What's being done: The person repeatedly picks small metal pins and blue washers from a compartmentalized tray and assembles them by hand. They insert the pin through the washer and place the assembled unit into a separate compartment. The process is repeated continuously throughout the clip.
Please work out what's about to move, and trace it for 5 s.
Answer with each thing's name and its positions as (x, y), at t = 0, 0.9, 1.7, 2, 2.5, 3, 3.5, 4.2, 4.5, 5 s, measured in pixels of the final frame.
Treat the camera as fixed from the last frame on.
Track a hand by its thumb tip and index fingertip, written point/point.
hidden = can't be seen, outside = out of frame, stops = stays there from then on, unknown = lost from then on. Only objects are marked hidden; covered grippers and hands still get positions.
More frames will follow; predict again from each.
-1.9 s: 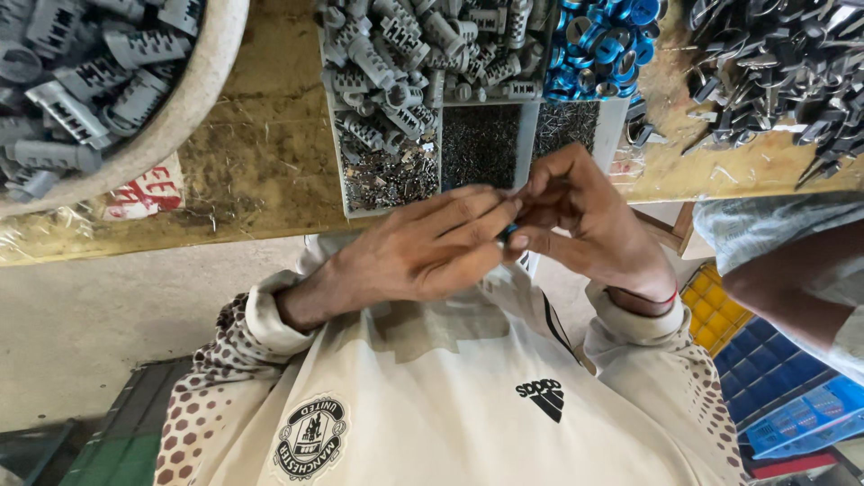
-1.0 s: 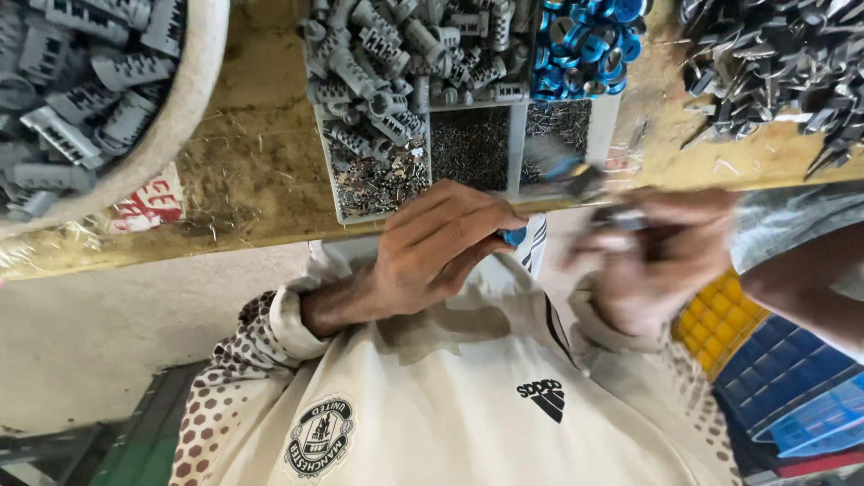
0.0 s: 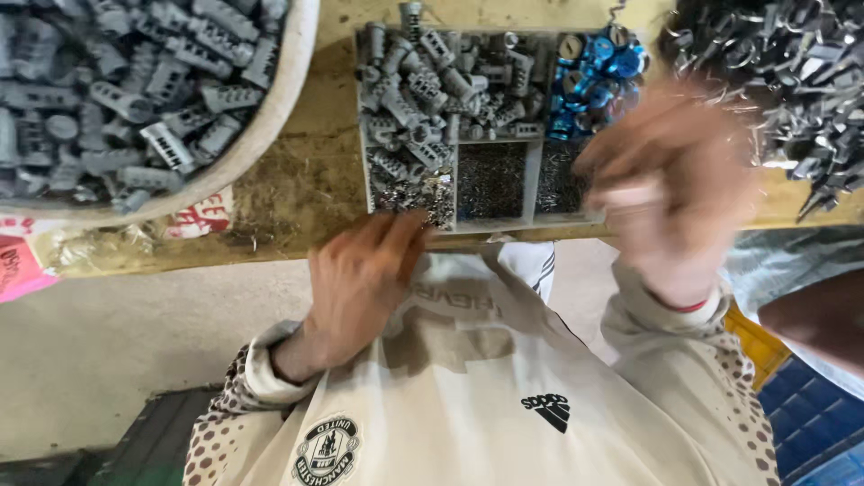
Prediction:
tiny metal shutter piece with spring: hidden hidden hidden (507, 243) (490, 246) (496, 257) (509, 245) (507, 255) (506, 254) (491, 270)
left hand: (427, 244)/(421, 228) (426, 234)/(418, 222) (487, 245)/(502, 215) (490, 247)/(504, 229) (481, 254)/(484, 237) (487, 257)/(492, 246) (500, 246)/(503, 234) (493, 257)/(496, 241) (494, 254)/(499, 242) (487, 272)/(490, 263)
right hand: (576, 181)/(586, 148) (497, 203)/(502, 194) (523, 229)/(503, 234) (518, 237)/(503, 238) (520, 234)/(520, 216) (562, 203)/(568, 195) (517, 253)/(532, 239) (515, 265)/(519, 247) (509, 256)/(520, 242) (506, 265)/(512, 257)

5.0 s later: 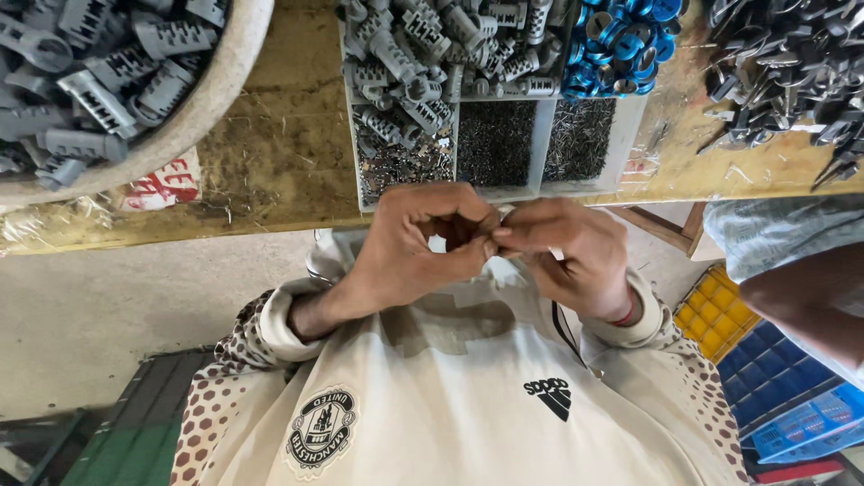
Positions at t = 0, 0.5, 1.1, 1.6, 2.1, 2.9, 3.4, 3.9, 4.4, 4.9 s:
blue metal cap: hidden hidden hidden hidden hidden (530, 215) (515, 204) (515, 204) hidden hidden
tiny metal shutter piece with spring: (491, 239) (497, 227) (497, 205) hidden hidden hidden hidden hidden hidden hidden
left hand: (487, 241)/(490, 232) (488, 230)/(492, 226) (489, 213)/(479, 210) (488, 207)/(483, 199) (501, 242)/(507, 226) (502, 230)/(503, 222) (496, 225)/(491, 224) (500, 219)/(487, 224) (506, 218)/(493, 229) (495, 231)/(493, 236)
right hand: (507, 234)/(515, 226) (563, 48)/(579, 17) (519, 195)/(521, 181) (529, 195)/(511, 186) (618, 96)/(630, 86) (547, 217)/(531, 200) (532, 203)/(546, 194) (533, 207)/(547, 198) (554, 236)/(548, 212) (525, 236)/(525, 211)

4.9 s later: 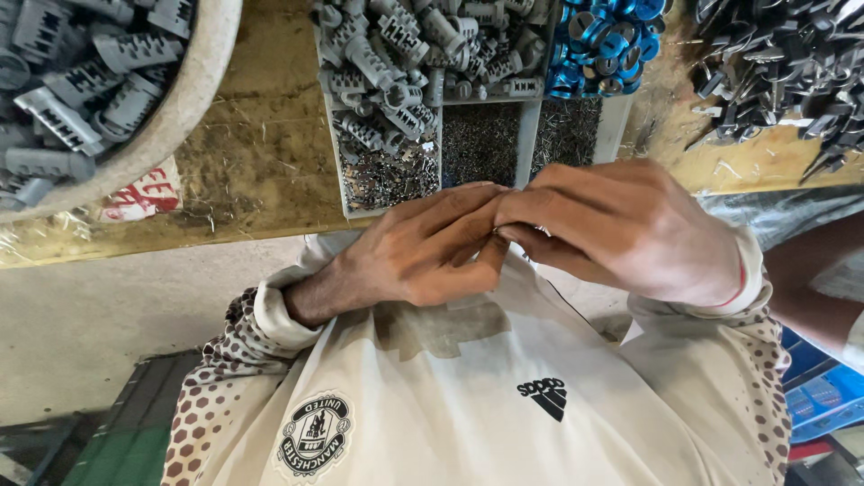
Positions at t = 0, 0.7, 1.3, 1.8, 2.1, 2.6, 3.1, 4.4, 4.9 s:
grey lock cylinder: (502, 214) (509, 205) (502, 206) (506, 211) (498, 209) (484, 206) (486, 202) hidden hidden
blue metal cap: hidden (548, 182) (559, 192) (552, 199) (546, 201) (548, 197) (543, 191) (495, 237) (515, 266)
left hand: (484, 231)/(481, 237) (506, 214)/(509, 186) (502, 225)/(488, 161) (496, 225)/(499, 176) (497, 262)/(499, 198) (485, 210)/(481, 184) (485, 223)/(485, 203) (497, 237)/(451, 255) (516, 268)/(526, 238)
right hand: (513, 237)/(512, 211) (532, 195)/(520, 196) (537, 210)/(532, 205) (525, 214)/(529, 204) (521, 208)/(529, 196) (540, 210)/(549, 170) (548, 212)/(546, 175) (509, 246)/(518, 216) (518, 270)/(540, 218)

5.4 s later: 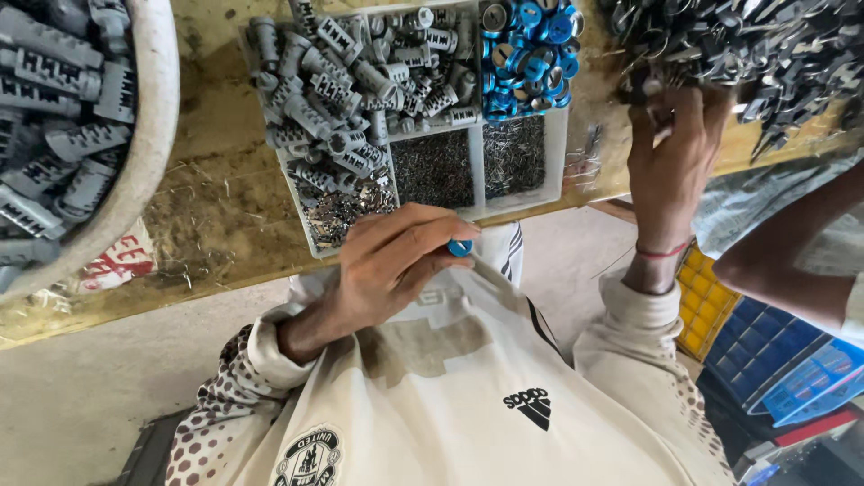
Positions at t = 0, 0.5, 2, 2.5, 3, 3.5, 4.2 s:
grey lock cylinder: hidden hidden hidden hidden hidden (497, 212) (609, 92)
blue metal cap: (459, 247) (462, 239) (467, 244) (463, 254) (461, 256) (531, 209) (598, 107)
black keys on a ring: hidden (638, 75) (644, 84) (672, 153) (607, 186) (553, 213) (586, 133)
left hand: (470, 260)/(468, 227) (470, 255)/(469, 217) (472, 258)/(471, 221) (471, 261)/(467, 229) (461, 259)/(456, 231) (464, 252)/(452, 191) (344, 204)/(337, 200)
right hand: (645, 111)/(665, 101) (643, 107)/(649, 83) (657, 87)/(664, 75) (672, 152)/(682, 126) (509, 235)/(490, 224) (577, 182)/(585, 119) (443, 183)/(449, 169)

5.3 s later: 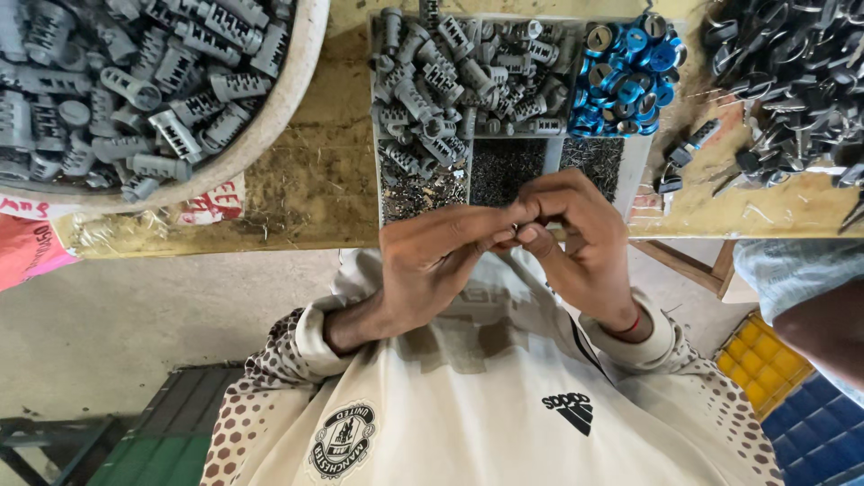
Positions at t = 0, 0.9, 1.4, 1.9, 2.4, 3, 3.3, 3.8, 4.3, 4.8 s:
grey lock cylinder: hidden hidden hidden hidden hidden hidden hidden (540, 198) (529, 225) (517, 233)
tiny metal shutter piece with spring: (516, 228) (509, 234) (518, 244) (523, 238) (528, 246) (519, 251) (530, 247) (534, 243) (515, 229) hidden
left hand: (493, 231)/(508, 203) (494, 232)/(501, 217) (509, 253)/(515, 237) (512, 237)/(518, 229) (514, 250)/(523, 236) (510, 257)/(515, 251) (519, 254)/(524, 246) (522, 247)/(528, 240) (506, 234)/(497, 235) (504, 232)/(494, 232)
right hand: (520, 223)/(528, 215) (514, 231)/(523, 221) (585, 206)/(593, 201) (534, 240)/(546, 227) (543, 242)/(537, 235) (556, 131)/(566, 112) (575, 117)/(586, 93) (569, 203)/(563, 164) (543, 210)/(532, 209) (538, 226)/(527, 220)

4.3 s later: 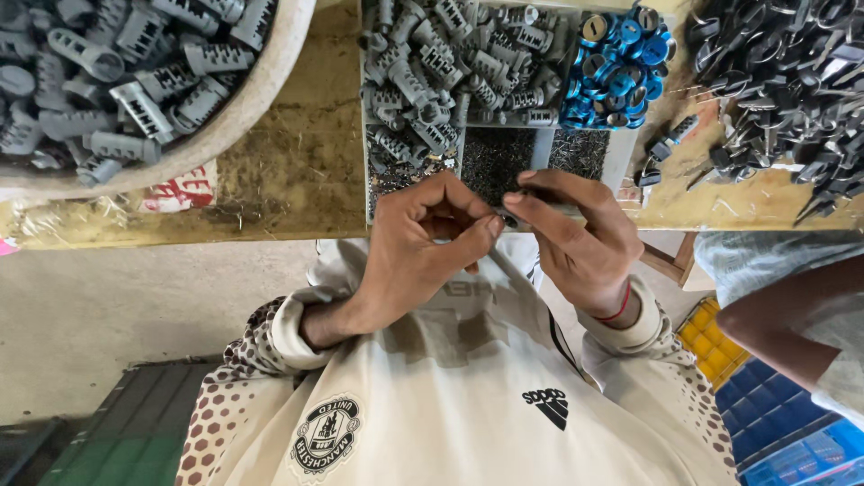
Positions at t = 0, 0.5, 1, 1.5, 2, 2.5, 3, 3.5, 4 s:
grey lock cylinder: (684, 128) (684, 128) (684, 128) (684, 128) (684, 128) (674, 130) (507, 170) hidden hidden
blue metal cap: (672, 139) (672, 139) (672, 139) (672, 139) (672, 139) (668, 142) (517, 184) hidden hidden
black keys on a ring: (653, 163) (653, 163) (653, 163) (653, 163) (653, 163) (660, 173) (524, 221) hidden hidden
blue metal cap: hidden hidden hidden hidden (506, 257) (524, 256) (515, 245) hidden hidden
left hand: (491, 225)/(481, 227) (489, 223)/(478, 223) (484, 246)/(493, 237) (507, 242)/(495, 241) (499, 265)/(518, 229) (519, 269)/(534, 235) (504, 254)/(501, 232) (453, 264)/(445, 254) (408, 203)/(408, 195)
right hand: (527, 201)/(517, 200) (522, 217)/(512, 212) (585, 96)/(600, 84) (562, 237)/(537, 224) (509, 259)/(523, 199) (653, 191)/(681, 181) (509, 261)/(536, 241) (605, 157)/(639, 129) (497, 192)/(501, 173)

